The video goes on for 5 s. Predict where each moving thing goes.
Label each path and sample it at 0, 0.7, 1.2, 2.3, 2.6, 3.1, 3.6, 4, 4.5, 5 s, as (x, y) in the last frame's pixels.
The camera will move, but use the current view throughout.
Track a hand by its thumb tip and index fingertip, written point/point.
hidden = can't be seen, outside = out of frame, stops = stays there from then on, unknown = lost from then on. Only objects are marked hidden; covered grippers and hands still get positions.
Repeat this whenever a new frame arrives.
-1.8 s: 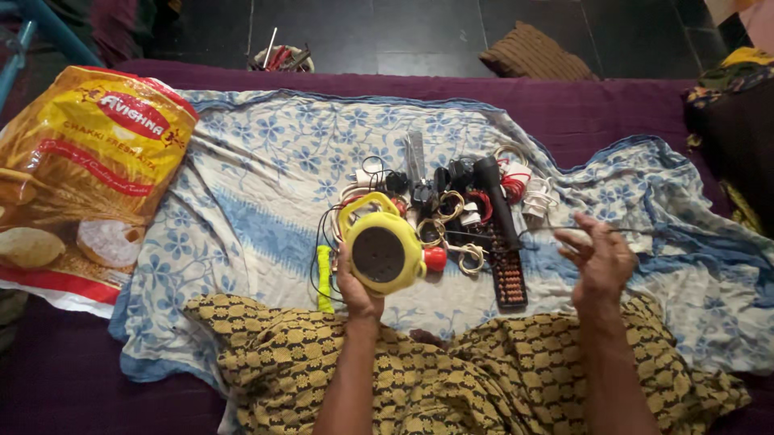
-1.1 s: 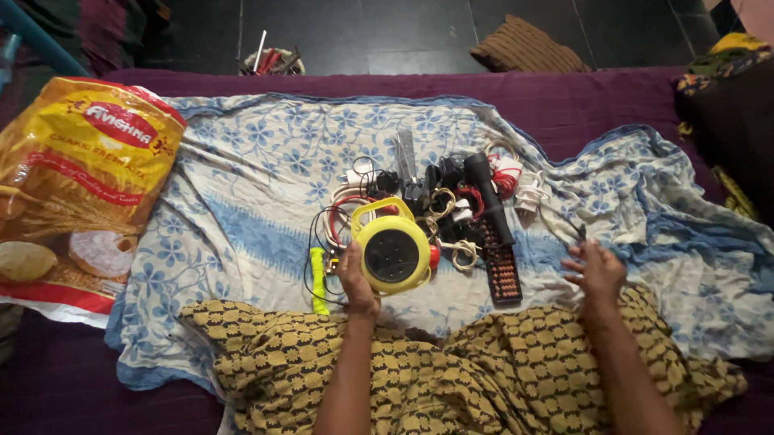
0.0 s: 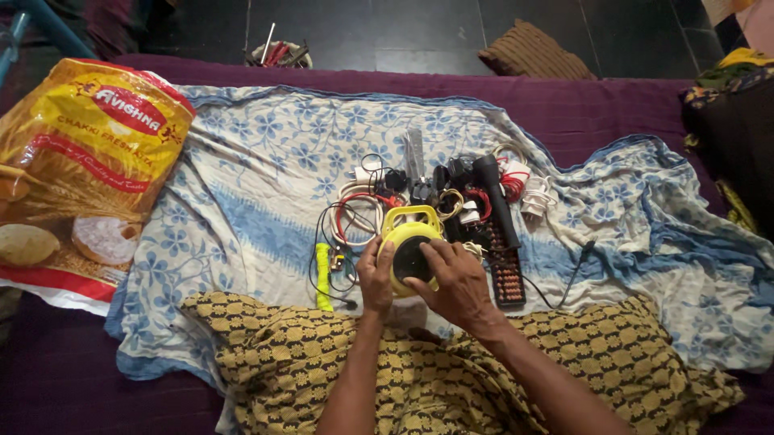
left hand: (389, 244)/(394, 235) (407, 252)/(401, 235) (389, 244)/(390, 232) (403, 249)/(402, 237) (403, 249)/(401, 235) (392, 247)/(396, 235) (395, 247)/(400, 240) (396, 246)/(401, 236) (395, 246)/(400, 236) (390, 244)/(397, 236)
right hand: (411, 283)/(425, 244) (425, 252)/(433, 271) (434, 275)/(434, 252) (416, 263)/(432, 268) (431, 251)/(428, 273) (426, 285)/(417, 256) (423, 288)/(421, 254) (411, 283)/(436, 262) (408, 263)/(436, 269) (428, 253)/(429, 265)

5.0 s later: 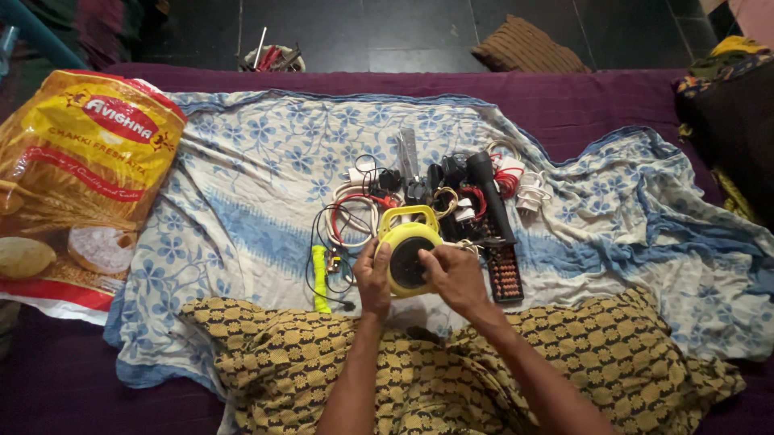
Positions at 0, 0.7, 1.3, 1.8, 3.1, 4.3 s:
left hand: (385, 245)/(392, 236) (389, 245)/(400, 240) (400, 248)/(408, 241) (396, 247)/(405, 241) (384, 242)/(394, 241) (386, 244)/(397, 243)
right hand: (423, 253)/(425, 265) (430, 282)/(421, 247) (436, 292)/(428, 264) (433, 289)/(432, 268) (424, 279)/(439, 251) (418, 289)/(421, 244)

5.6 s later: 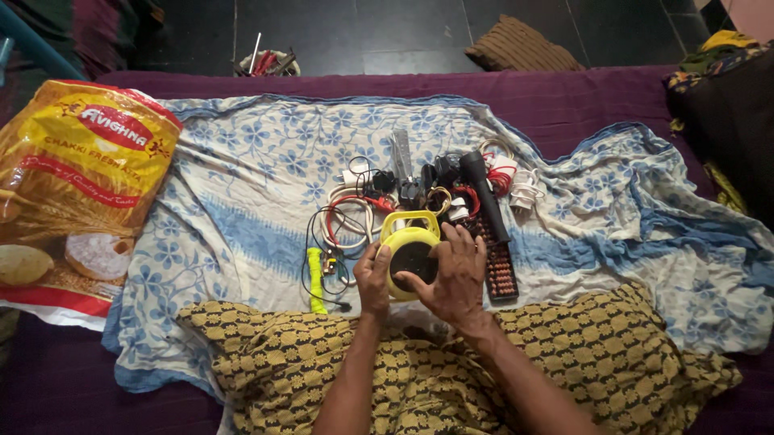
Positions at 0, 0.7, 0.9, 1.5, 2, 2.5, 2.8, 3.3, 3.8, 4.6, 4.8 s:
yellow extension cord reel: (411, 260) (402, 256) (420, 259) (453, 269) (446, 268) (441, 267) (417, 257) (406, 252) (388, 254) stops
left hand: (385, 247)/(393, 239) (362, 246)/(378, 240) (384, 247)/(397, 243) (358, 248)/(365, 244) (379, 268)/(366, 247) (369, 268)/(351, 260) (366, 266)/(349, 257) (350, 258)/(345, 250) (345, 252)/(343, 251) (337, 202)/(332, 194) (338, 193)/(330, 181)
right hand: (399, 276)/(434, 250) (450, 265)/(454, 254) (438, 269)/(441, 264) (469, 275)/(470, 279) (464, 271)/(459, 273) (457, 271)/(457, 272) (431, 262)/(435, 257) (413, 259)/(428, 250) (409, 270)/(428, 249) (423, 299)/(422, 289) (421, 299)/(421, 288)

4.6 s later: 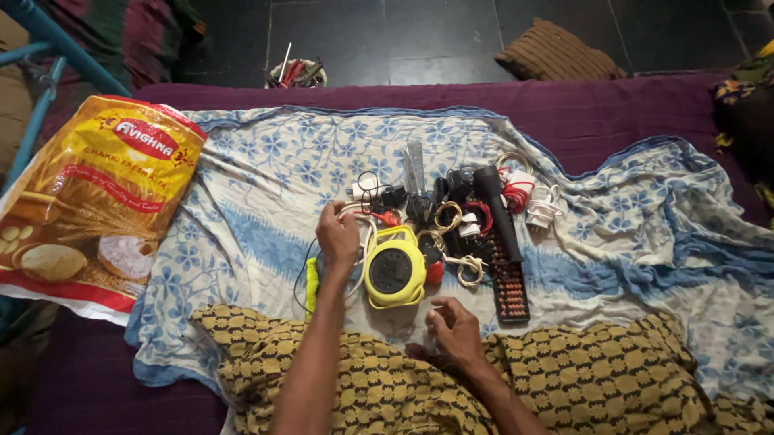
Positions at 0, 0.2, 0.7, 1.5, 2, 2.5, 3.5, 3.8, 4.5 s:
black charger with thin cable: (392, 196) (392, 196) (392, 196) (392, 196) (397, 197) (378, 178) (340, 280) (347, 272) (338, 258)
left hand: (347, 213)/(343, 204) (352, 203)/(344, 191) (364, 202)/(364, 183) (360, 188)/(354, 176) (400, 211)/(385, 190) (380, 183)/(366, 172) (327, 270)/(341, 265) (350, 270)/(357, 270) (340, 255)/(346, 252)

